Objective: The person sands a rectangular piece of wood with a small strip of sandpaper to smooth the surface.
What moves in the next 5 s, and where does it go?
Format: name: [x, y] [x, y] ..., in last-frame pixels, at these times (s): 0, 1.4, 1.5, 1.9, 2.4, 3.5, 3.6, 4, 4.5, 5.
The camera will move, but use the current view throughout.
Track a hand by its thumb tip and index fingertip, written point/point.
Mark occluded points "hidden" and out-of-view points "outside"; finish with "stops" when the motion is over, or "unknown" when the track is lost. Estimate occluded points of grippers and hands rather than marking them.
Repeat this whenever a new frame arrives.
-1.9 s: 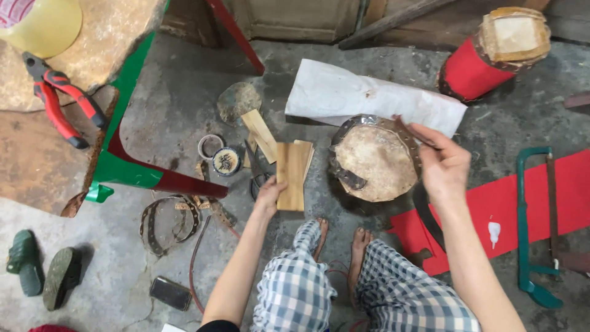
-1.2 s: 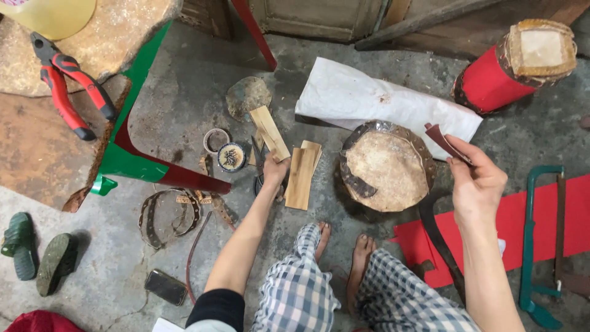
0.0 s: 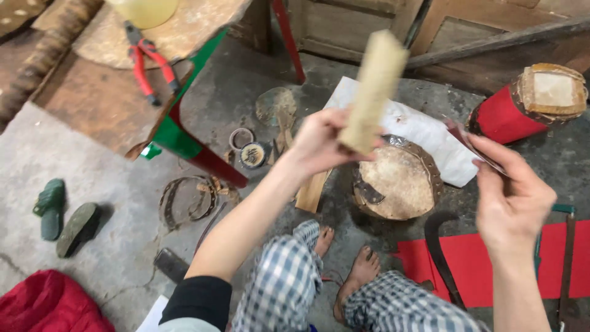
long pale wooden slat: [372, 92] [395, 141] [396, 144] [398, 131] [392, 127] [386, 132] [383, 130] [379, 129] [379, 123] [385, 124]
small dark red sandpaper strip: [470, 145] [353, 154] [385, 144] [402, 124] [365, 131] [368, 134] [410, 118] [354, 143] [378, 128] [360, 141]
left hand: [349, 124]/[377, 107] [346, 145]/[368, 149] [351, 146]/[378, 153] [347, 141]/[375, 147] [345, 131]/[365, 140] [341, 136]/[363, 142] [340, 133]/[362, 140] [338, 133]/[354, 141] [341, 129]/[362, 136] [343, 134]/[362, 139]
right hand: [483, 160]/[476, 139] [360, 182]/[357, 162] [395, 176]/[384, 149] [411, 162]/[402, 132] [370, 168]/[362, 138] [385, 156]/[368, 140] [423, 150]/[410, 122] [372, 168]/[355, 150] [391, 155]/[377, 133] [377, 161]/[361, 145]

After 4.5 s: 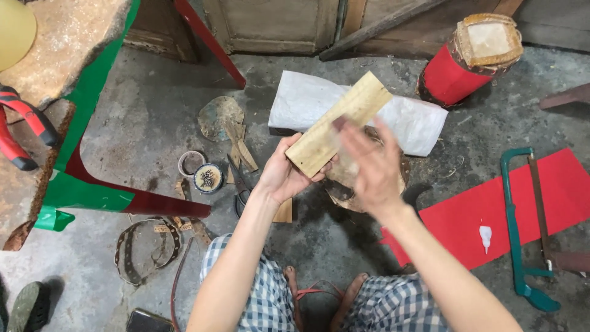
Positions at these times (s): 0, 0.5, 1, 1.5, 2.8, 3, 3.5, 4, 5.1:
long pale wooden slat: [337, 124] [343, 126] [348, 132] [351, 136] [340, 131] [340, 128] [343, 129] [345, 124] [336, 123]
small dark red sandpaper strip: [339, 126] [324, 143] [374, 108] [413, 96] [354, 114] [398, 93] [402, 94] [305, 150] [324, 135]
left hand: [300, 133]/[325, 136] [303, 139]/[326, 140] [306, 138]/[335, 140] [309, 142]/[338, 145] [301, 137]/[330, 141] [300, 134]/[329, 137] [304, 135]/[331, 139] [307, 135]/[324, 137] [301, 129]/[325, 132]
right hand: [360, 153]/[339, 132] [347, 162]/[326, 147] [388, 140]/[366, 115] [427, 129]/[415, 102] [372, 155]/[355, 123] [412, 125]/[398, 101] [408, 131]/[398, 100] [326, 176]/[307, 159] [347, 157]/[326, 141]

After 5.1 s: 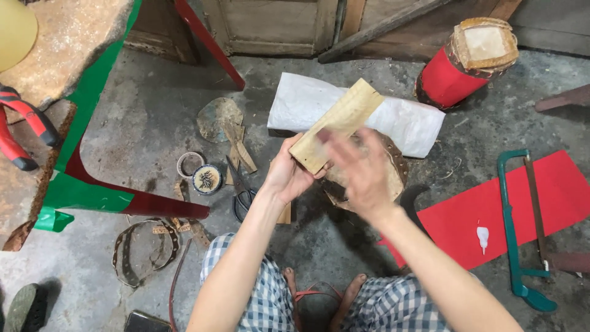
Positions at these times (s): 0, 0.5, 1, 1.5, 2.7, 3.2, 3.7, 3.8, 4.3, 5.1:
long pale wooden slat: [336, 125] [338, 126] [345, 132] [351, 133] [341, 128] [340, 146] [338, 142] [339, 132] [339, 129] [335, 129]
small dark red sandpaper strip: [324, 137] [333, 128] [395, 98] [322, 142] [300, 158] [372, 99] [345, 117] [296, 161] [299, 155] [295, 159]
left hand: [301, 132]/[324, 134] [303, 131]/[326, 135] [310, 136]/[334, 141] [310, 143]/[326, 147] [317, 143]/[328, 129] [322, 155]/[333, 138] [320, 151]/[330, 135] [319, 146]/[329, 128] [317, 144]/[326, 129] [315, 141]/[323, 128]
right hand: [347, 160]/[326, 144] [357, 153]/[343, 134] [409, 128]/[396, 102] [341, 164]/[327, 147] [326, 174]/[306, 165] [388, 131]/[377, 104] [347, 159]/[329, 139] [324, 182]/[299, 169] [327, 180]/[303, 163] [320, 185]/[298, 168]

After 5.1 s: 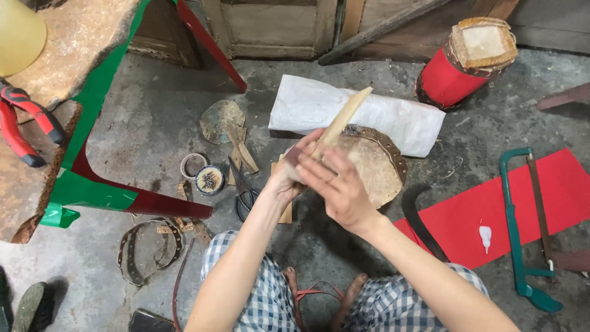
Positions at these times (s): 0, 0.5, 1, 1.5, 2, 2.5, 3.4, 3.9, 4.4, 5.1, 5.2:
long pale wooden slat: [334, 130] [340, 131] [335, 148] [337, 140] [333, 139] [333, 140] [336, 146] [339, 145] [338, 148] [339, 151] [335, 145]
small dark red sandpaper strip: [293, 160] [297, 162] [372, 101] [324, 132] [367, 104] [338, 131] [345, 130] [335, 134] [351, 121] [361, 119] [322, 149]
left hand: [315, 142]/[322, 130] [320, 144]/[328, 134] [321, 150]/[330, 141] [316, 147]/[325, 141] [317, 154]/[318, 132] [308, 142]/[321, 129] [313, 144]/[325, 133] [310, 137]/[327, 133] [309, 133]/[330, 134] [316, 143]/[328, 136] [310, 139]/[323, 132]
right hand: [318, 185]/[296, 168] [322, 183]/[302, 168] [389, 135]/[373, 108] [344, 155]/[325, 138] [387, 135]/[373, 110] [352, 153]/[338, 136] [366, 154]/[346, 132] [349, 160]/[329, 139] [368, 146]/[351, 126] [372, 144]/[360, 121] [341, 171]/[320, 153]

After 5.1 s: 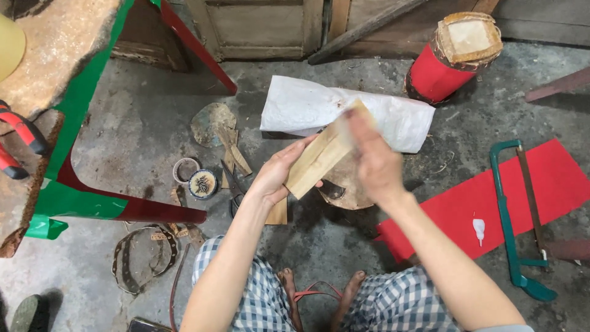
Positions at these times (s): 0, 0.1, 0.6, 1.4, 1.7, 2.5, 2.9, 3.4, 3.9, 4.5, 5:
long pale wooden slat: [329, 150] [324, 144] [320, 144] [320, 139] [323, 140] [323, 137] [324, 137] [325, 141] [323, 140] [321, 142] [326, 144]
small dark red sandpaper strip: [349, 117] [312, 149] [323, 134] [338, 125] [342, 122] [292, 171] [294, 174] [305, 159] [318, 151] [306, 169] [352, 127]
left hand: [305, 143]/[318, 135] [300, 139]/[313, 131] [297, 142]/[310, 133] [296, 139]/[307, 129] [298, 139]/[309, 129] [301, 142]/[313, 124] [303, 143]/[316, 125] [303, 147]/[314, 129] [299, 146]/[311, 130] [297, 146]/[307, 133] [301, 144]/[313, 131]
right hand: [361, 141]/[348, 120] [332, 169]/[310, 152] [344, 171]/[320, 140] [354, 155]/[337, 133] [357, 151]/[345, 126] [319, 184]/[298, 174] [315, 192]/[302, 182] [320, 192]/[310, 166] [334, 171]/[319, 157] [325, 188]/[306, 176] [368, 149]/[353, 132]

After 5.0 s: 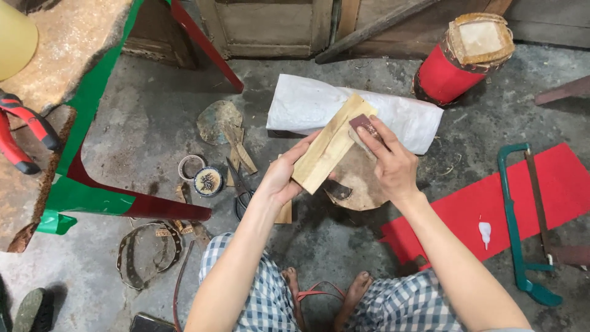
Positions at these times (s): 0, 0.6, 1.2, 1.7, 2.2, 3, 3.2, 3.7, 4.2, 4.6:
long pale wooden slat: [335, 144] [335, 146] [336, 146] [337, 147] [336, 146] [333, 140] [329, 143] [326, 136] [327, 136] [332, 147]
small dark red sandpaper strip: [361, 126] [354, 126] [333, 137] [333, 136] [362, 118] [298, 171] [314, 157] [329, 145] [324, 146] [364, 115]
left hand: [309, 143]/[321, 131] [311, 144]/[325, 132] [310, 146]/[324, 135] [310, 147]/[325, 135] [311, 145]/[325, 134] [283, 129]/[318, 133] [283, 128]/[317, 134] [310, 142]/[315, 131] [309, 144]/[313, 133] [315, 155]/[319, 141]
right hand: [377, 149]/[362, 132] [369, 161]/[352, 133] [355, 160]/[331, 143] [352, 161]/[332, 144] [378, 141]/[361, 121] [320, 188]/[301, 174] [332, 180]/[314, 164] [341, 166]/[328, 151] [340, 161]/[319, 150] [385, 140]/[364, 121]

